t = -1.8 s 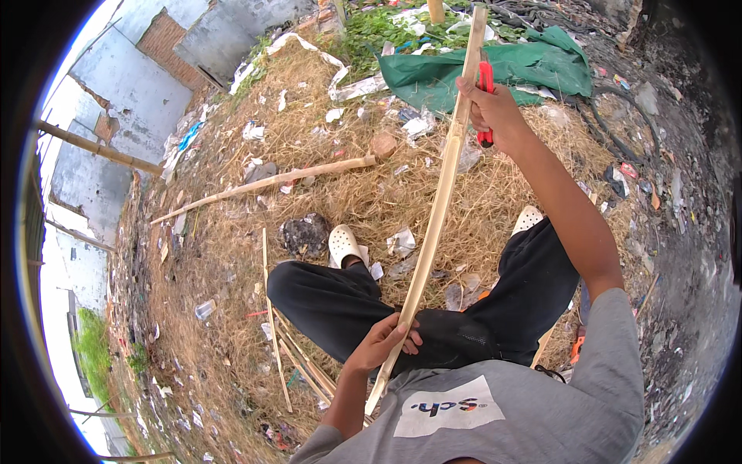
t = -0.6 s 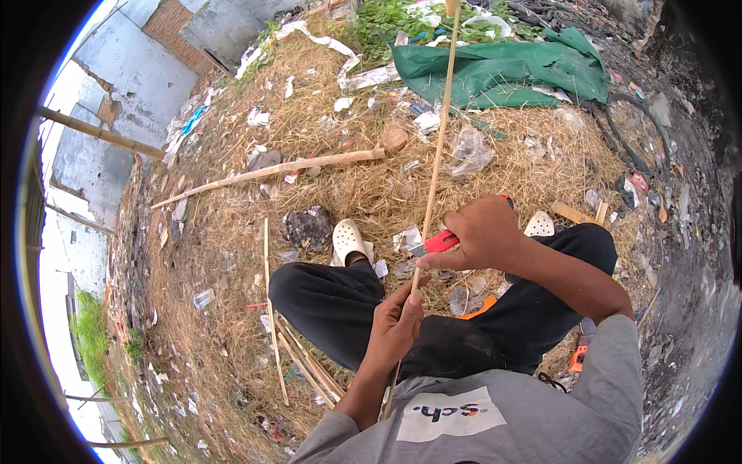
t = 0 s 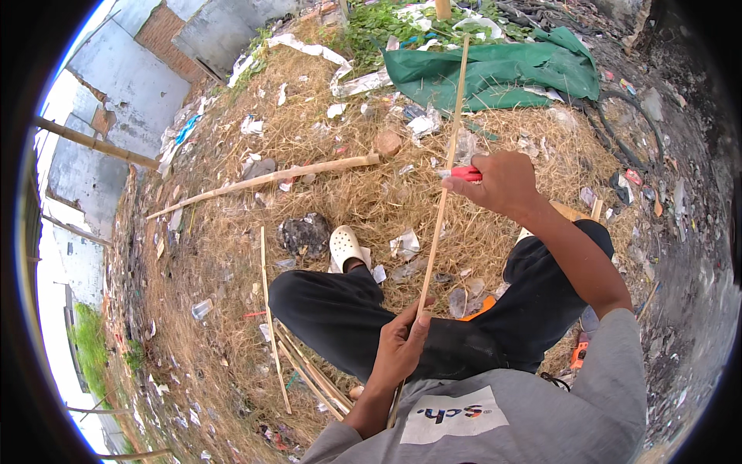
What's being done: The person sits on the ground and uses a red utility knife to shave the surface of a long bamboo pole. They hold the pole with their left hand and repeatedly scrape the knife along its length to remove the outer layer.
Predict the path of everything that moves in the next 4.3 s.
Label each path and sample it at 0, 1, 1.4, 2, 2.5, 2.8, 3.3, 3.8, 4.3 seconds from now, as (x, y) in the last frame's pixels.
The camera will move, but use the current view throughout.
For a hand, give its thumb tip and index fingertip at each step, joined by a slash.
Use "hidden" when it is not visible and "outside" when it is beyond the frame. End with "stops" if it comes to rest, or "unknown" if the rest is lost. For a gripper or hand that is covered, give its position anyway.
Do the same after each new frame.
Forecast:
long split bamboo strip: (439, 220) (416, 215) (431, 218) (421, 210) (424, 200) (441, 215) (481, 267) (425, 200) (425, 199)
red utility knife: (468, 174) (446, 198) (462, 162) (533, 104) (452, 209) (476, 139) (559, 89) (520, 141) (446, 230)
left hand: (424, 313)/(430, 297) (418, 308)/(416, 294) (424, 319)/(428, 305) (412, 323)/(421, 313) (410, 291)/(424, 279) (423, 311)/(428, 299) (422, 359)/(433, 356) (399, 291)/(428, 292) (404, 276)/(433, 274)
right hand: (440, 200)/(482, 192) (425, 222)/(467, 196) (442, 179)/(481, 162) (515, 92)/(537, 117) (444, 223)/(471, 199) (459, 160)/(489, 148) (536, 77)/(552, 100) (515, 181)/(541, 177) (429, 252)/(468, 224)

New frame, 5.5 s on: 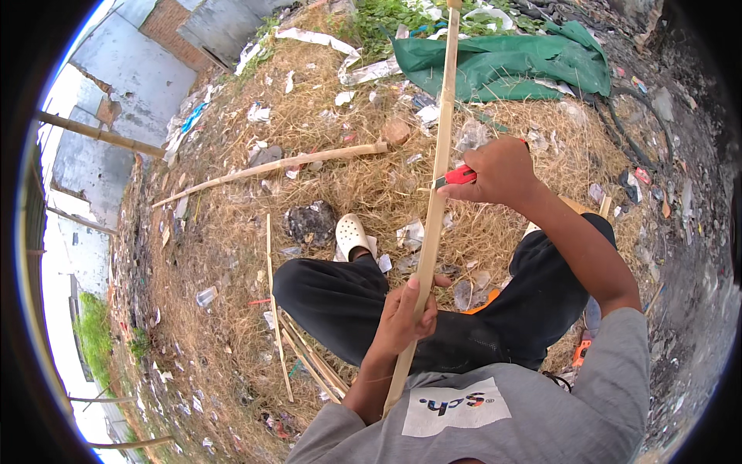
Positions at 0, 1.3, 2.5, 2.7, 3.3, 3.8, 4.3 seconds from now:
red utility knife: (463, 175) (471, 170) (498, 176) (470, 220) (467, 191) (480, 147) (490, 182)
left hand: (413, 276)/(446, 280) (413, 286)/(432, 299) (419, 296)/(434, 305) (421, 296)/(436, 305) (423, 296)/(435, 305) (425, 314)/(437, 322) (416, 314)/(431, 326)
right hand: (444, 191)/(484, 172) (447, 198)/(486, 177) (476, 193)/(507, 183) (453, 236)/(489, 212) (449, 208)/(489, 185) (466, 141)/(500, 138) (469, 193)/(504, 187)

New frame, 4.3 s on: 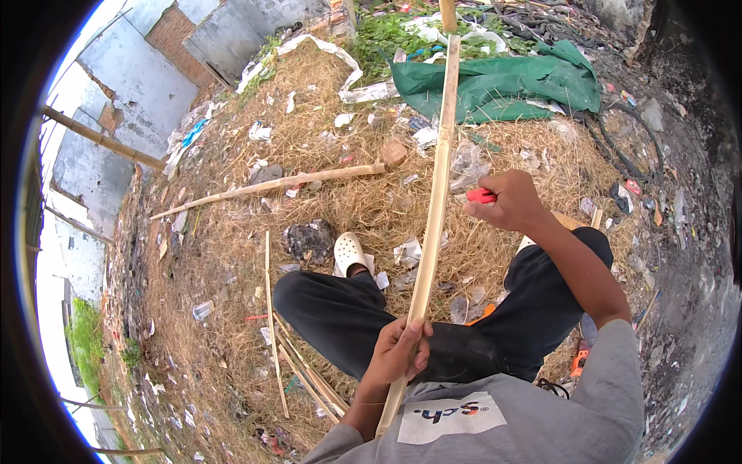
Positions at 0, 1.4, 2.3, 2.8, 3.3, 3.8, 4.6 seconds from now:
long split bamboo strip: (435, 224) (435, 227) (481, 241) (418, 212) (435, 227) (423, 213) (457, 247)
red utility knife: (482, 196) (460, 206) (459, 197) (458, 192) (465, 163) (510, 140) (560, 110)
left hand: (415, 320)/(429, 332) (419, 315)/(430, 324) (418, 340)/(428, 350) (403, 312)/(417, 324) (416, 322)/(428, 334) (404, 319)/(417, 331) (424, 358)/(433, 369)
right hand: (464, 206)/(496, 201) (441, 225)/(476, 207) (509, 89)/(520, 122) (441, 203)/(470, 195) (450, 170)/(481, 163) (492, 138)/(516, 154) (534, 97)/(550, 125)

